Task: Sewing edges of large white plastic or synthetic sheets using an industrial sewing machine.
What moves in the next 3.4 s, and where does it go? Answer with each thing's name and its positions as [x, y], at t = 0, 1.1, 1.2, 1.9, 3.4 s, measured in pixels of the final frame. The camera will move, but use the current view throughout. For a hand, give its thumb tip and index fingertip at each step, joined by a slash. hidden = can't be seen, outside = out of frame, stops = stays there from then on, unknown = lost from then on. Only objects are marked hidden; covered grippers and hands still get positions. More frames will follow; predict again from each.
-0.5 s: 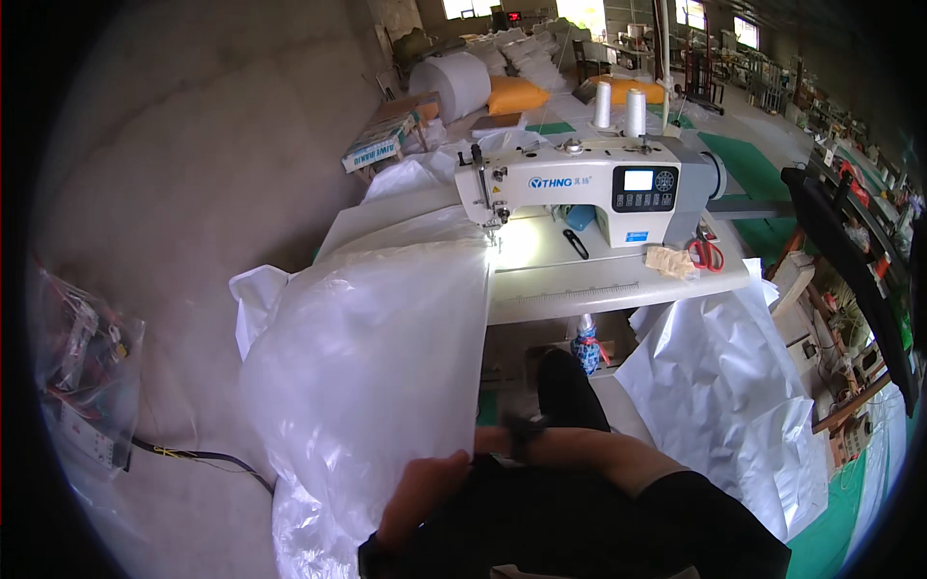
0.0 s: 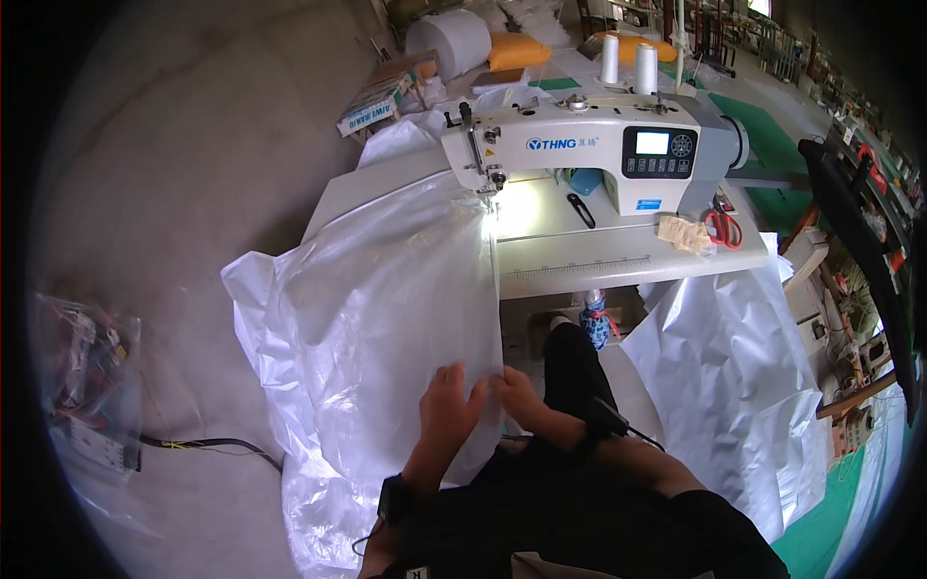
large white plastic sheet: [377, 340] [374, 326] [375, 323] [377, 305] [373, 249]
left hand: [478, 388]/[470, 379] [501, 429]/[495, 429] [499, 433]/[493, 433] [475, 391]/[473, 392] [386, 255]/[371, 242]
right hand: [490, 376]/[482, 379] [502, 369]/[502, 337] [502, 365]/[502, 334] [493, 328]/[498, 290] [487, 309]/[502, 305]

